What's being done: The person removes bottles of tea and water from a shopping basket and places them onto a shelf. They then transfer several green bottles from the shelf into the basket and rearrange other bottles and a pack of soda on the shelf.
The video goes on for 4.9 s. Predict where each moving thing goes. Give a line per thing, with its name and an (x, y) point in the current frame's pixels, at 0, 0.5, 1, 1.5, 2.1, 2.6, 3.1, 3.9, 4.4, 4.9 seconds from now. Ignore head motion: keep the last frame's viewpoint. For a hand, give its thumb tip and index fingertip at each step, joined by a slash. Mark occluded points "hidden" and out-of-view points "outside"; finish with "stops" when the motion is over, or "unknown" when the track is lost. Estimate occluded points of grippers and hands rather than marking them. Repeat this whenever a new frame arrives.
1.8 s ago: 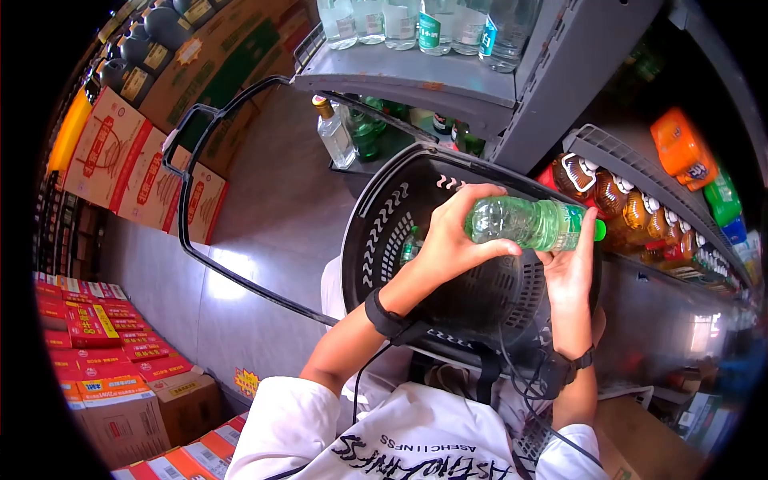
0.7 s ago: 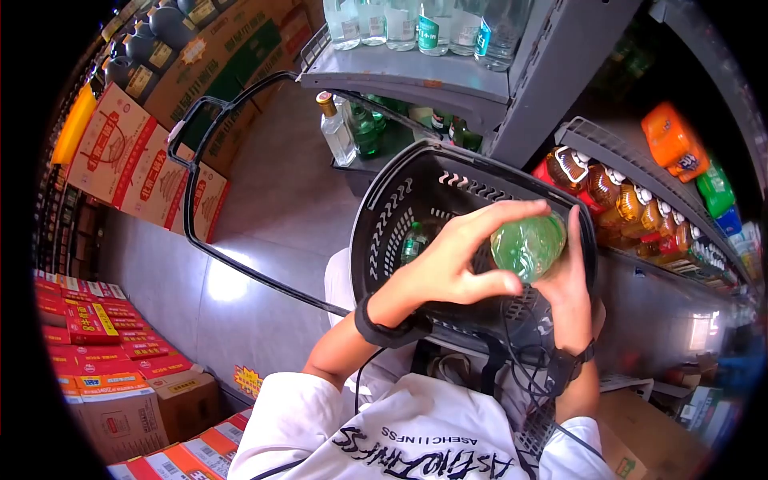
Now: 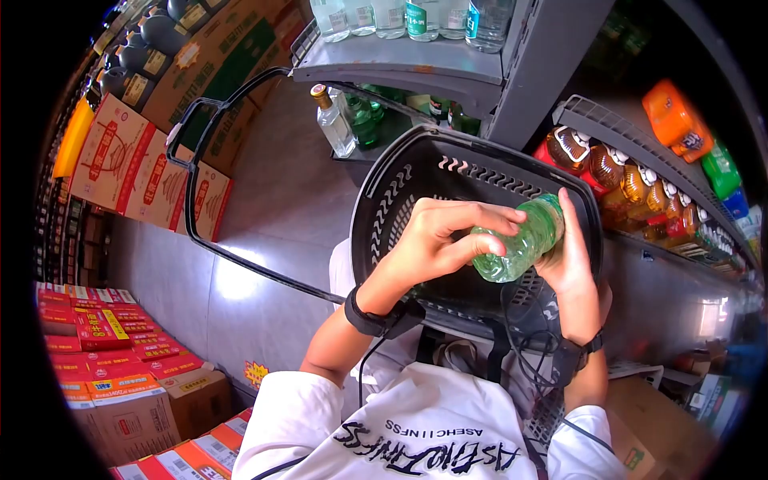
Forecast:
green-label water bottle: (522, 238) (530, 227) (527, 230) (524, 241) (531, 225) (645, 152) (668, 84) (641, 65) (639, 64) (632, 67)
left hand: (502, 246)/(506, 230) (503, 293)/(497, 194) (508, 288)/(492, 202) (517, 285)/(487, 211) (509, 241)/(484, 190) (504, 203)/(498, 166) (405, 213)/(361, 169) (396, 229)/(351, 172) stops
right hand: (566, 189)/(538, 203) (607, 201)/(567, 196) (610, 208)/(572, 197) (613, 224)/(571, 207) (617, 220)/(574, 195) (652, 145)/(667, 134) (663, 70)/(682, 75) (640, 49)/(654, 40) (644, 49)/(644, 40) (637, 48)/(643, 42)

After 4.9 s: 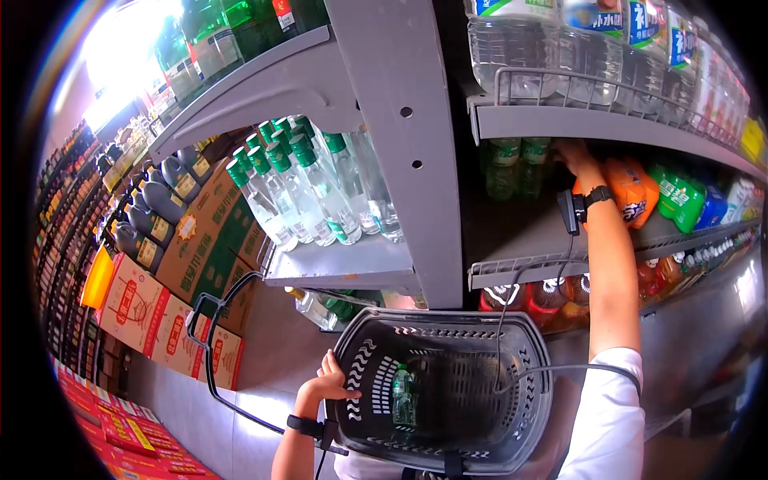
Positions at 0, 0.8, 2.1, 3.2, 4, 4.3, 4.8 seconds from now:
green-label water bottle: (404, 396) (404, 396) (423, 399) (568, 181) (560, 164) stops
left hand: (362, 397)/(323, 353) (361, 398)/(324, 348) (343, 391)/(328, 350) (356, 393)/(337, 350) stops
right hand: (552, 139)/(559, 124) (576, 147)/(580, 128) (421, 398)/(421, 401) (555, 183)/(567, 167) (552, 172)/(576, 153) (554, 175)/(582, 156) (555, 168)/(580, 147)

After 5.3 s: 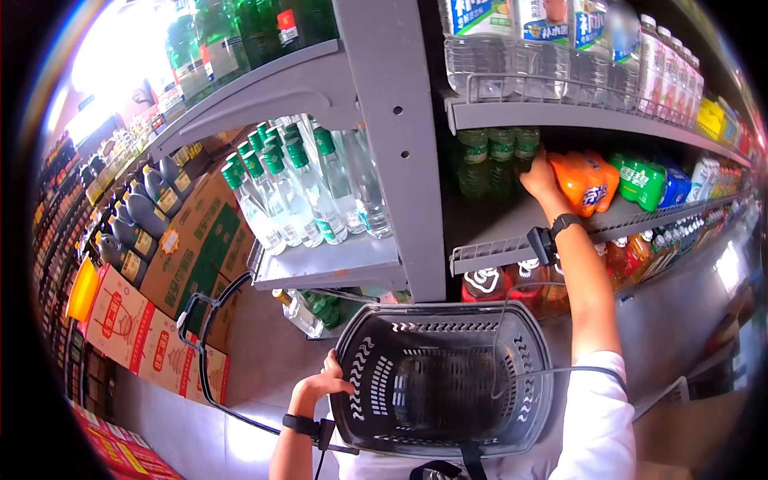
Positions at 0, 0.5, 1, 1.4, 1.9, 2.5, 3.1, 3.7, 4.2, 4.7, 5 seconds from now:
right hand: (522, 168)/(537, 142) (540, 180)/(545, 179) (524, 183)/(534, 153) (551, 191)/(559, 177) (563, 192)/(580, 172) (641, 200)/(657, 194) (626, 199)/(647, 198) (629, 184)/(648, 178) (610, 164)/(610, 171) (615, 181)/(620, 179) (633, 177)/(631, 178)

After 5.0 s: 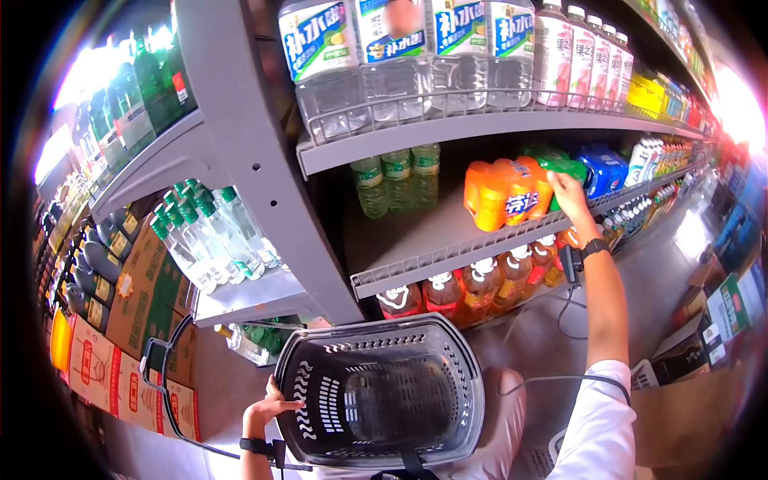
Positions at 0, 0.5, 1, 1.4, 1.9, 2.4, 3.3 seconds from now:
orange Fanta multipack: (509, 192) (507, 193) (507, 193) (507, 193) (505, 193) (491, 194) (491, 194)
right hand: (549, 173)/(549, 175) (556, 194)/(570, 183) (570, 184)/(586, 172) (571, 180)/(581, 162) (540, 168)/(539, 174) (532, 142)/(537, 134) (546, 177)/(547, 170)

